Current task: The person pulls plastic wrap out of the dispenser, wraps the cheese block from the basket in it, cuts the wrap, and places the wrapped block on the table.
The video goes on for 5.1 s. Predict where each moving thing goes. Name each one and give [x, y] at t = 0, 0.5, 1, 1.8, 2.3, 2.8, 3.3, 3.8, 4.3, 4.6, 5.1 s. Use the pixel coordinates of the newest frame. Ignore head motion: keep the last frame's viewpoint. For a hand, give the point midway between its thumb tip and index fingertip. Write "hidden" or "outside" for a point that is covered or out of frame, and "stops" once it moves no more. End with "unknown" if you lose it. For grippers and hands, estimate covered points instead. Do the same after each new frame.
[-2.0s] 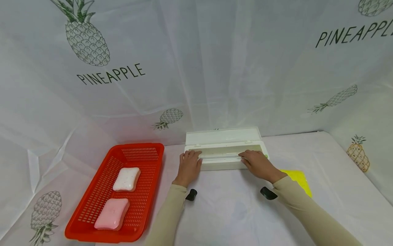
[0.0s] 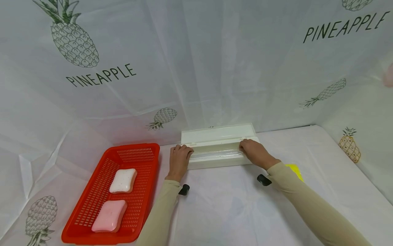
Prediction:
left hand: [193, 154] [192, 153] [191, 151] [190, 152] [188, 152] [187, 151] [187, 151] [187, 149] [186, 148] [186, 147] [185, 144]
right hand: [244, 152] [246, 151] [247, 153] [248, 148] [251, 148] [254, 150] [255, 150] [257, 149] [257, 148] [258, 147] [258, 144]

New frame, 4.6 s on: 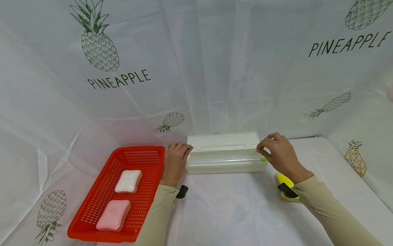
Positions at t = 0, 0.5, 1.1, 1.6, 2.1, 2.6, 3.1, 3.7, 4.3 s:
clear plastic wrap sheet: [224, 154] [225, 152] [224, 151] [224, 150] [224, 148] [224, 147] [225, 146] [225, 144] [225, 142]
left hand: [192, 149] [191, 147] [190, 144] [188, 141] [187, 138] [187, 136] [186, 134] [185, 132] [183, 128]
right hand: [262, 153] [263, 150] [264, 146] [265, 143] [267, 140] [269, 139] [270, 136] [272, 133] [275, 128]

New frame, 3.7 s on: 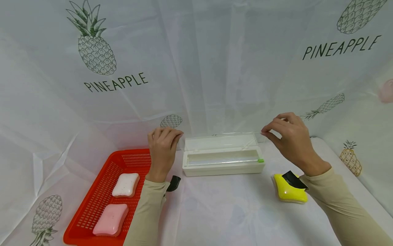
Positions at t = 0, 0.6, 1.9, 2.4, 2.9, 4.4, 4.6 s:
clear plastic wrap sheet: [222, 146] [222, 144] [224, 142] [224, 140] [224, 139] [226, 148] [227, 155]
left hand: [182, 134] [181, 130] [180, 124] [176, 122] [174, 121] [172, 141] [173, 157]
right hand: [268, 134] [271, 129] [276, 125] [281, 120] [282, 118] [291, 135] [294, 151]

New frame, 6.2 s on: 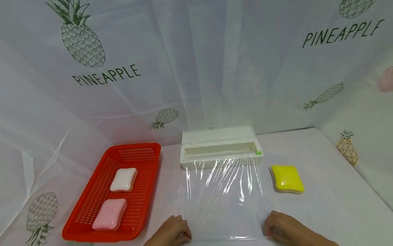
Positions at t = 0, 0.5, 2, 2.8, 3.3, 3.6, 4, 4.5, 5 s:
pink cheese block: [109, 215] [109, 215] [112, 215] [112, 214] [118, 206] [123, 202] [141, 190] [153, 181] [186, 188]
left hand: [190, 245] outside [121, 203] [117, 209] [122, 202] [129, 200] [147, 192] [157, 185] [191, 194]

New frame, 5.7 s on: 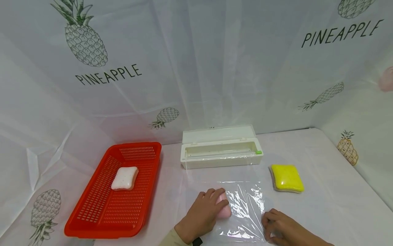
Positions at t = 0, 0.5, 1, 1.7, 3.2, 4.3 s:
clear plastic wrap sheet: [224, 202] [224, 202] [224, 202] [225, 201] [224, 190] [223, 183]
pink cheese block: [218, 206] [229, 209] [229, 209] [228, 208] [228, 208] [226, 197]
left hand: [222, 212] [236, 218] [239, 218] [206, 230] [202, 217] [225, 205]
right hand: outside outside outside outside [259, 208] [234, 197]

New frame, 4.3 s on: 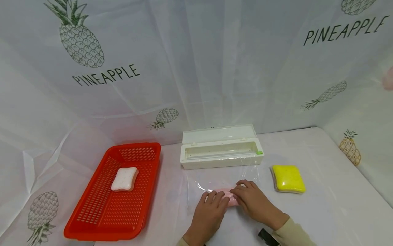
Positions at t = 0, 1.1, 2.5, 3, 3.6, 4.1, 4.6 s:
clear plastic wrap sheet: [223, 184] [222, 177] stops
pink cheese block: [226, 198] [223, 183] [222, 177] stops
left hand: [226, 206] [223, 186] [222, 182] [225, 181] [244, 166] [262, 154] [260, 153]
right hand: [234, 198] [228, 183] [254, 158] [260, 155] stops

